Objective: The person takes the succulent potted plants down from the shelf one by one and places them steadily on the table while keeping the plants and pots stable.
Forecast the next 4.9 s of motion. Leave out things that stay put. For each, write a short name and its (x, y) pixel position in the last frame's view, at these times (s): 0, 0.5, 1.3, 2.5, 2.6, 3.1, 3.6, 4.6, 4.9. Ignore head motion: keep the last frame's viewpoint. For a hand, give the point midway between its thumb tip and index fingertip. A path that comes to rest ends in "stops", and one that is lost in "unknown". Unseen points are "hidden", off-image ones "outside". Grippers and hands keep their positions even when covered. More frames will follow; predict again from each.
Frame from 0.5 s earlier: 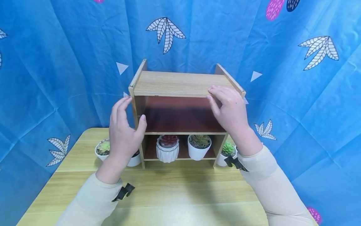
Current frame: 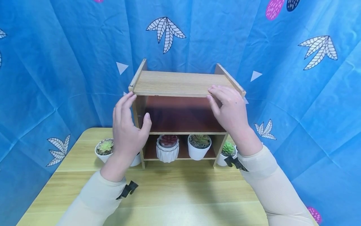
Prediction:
left hand: (138, 104) (145, 103) (154, 100) (160, 95) (161, 94) (163, 92) stops

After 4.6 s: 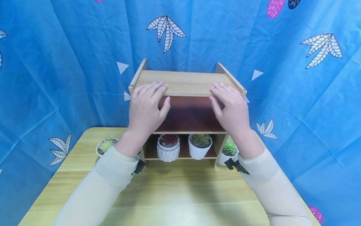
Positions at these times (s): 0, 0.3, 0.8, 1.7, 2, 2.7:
right hand: (209, 92) (211, 92) (213, 95) (215, 102) (215, 105) (215, 112)

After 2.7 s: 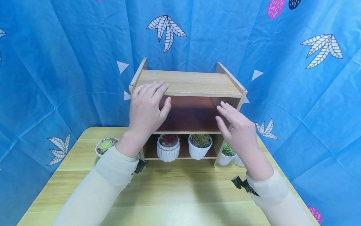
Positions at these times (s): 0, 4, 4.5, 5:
right hand: (216, 112) (212, 138) (210, 142) (208, 142)

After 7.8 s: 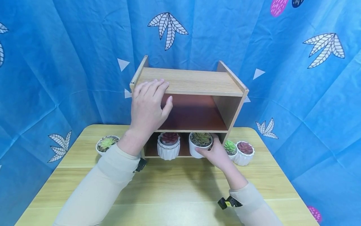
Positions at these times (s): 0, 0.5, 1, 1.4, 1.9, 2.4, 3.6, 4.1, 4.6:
olive-green succulent in smooth white pot: (200, 144) (200, 144) (200, 144) (200, 145) (201, 145) (201, 147) (209, 151) (213, 151) (217, 151)
right hand: (200, 140) (200, 141) (201, 141) (200, 142) (201, 143) (202, 145) (209, 150) (214, 150) (218, 150)

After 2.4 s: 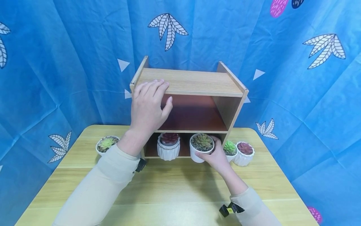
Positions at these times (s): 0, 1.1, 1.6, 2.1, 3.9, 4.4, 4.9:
olive-green succulent in smooth white pot: (201, 147) (209, 152) (213, 152) (217, 152) (232, 153) (238, 152) (243, 150)
right hand: (202, 146) (209, 150) (214, 150) (218, 151) (233, 152) (239, 151) (245, 149)

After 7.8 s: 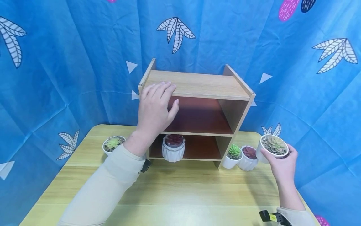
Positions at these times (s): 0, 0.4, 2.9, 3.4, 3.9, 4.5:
olive-green succulent in smooth white pot: (272, 149) (274, 150) (274, 155) (273, 157) stops
right hand: (274, 147) (276, 148) (277, 153) (275, 155) stops

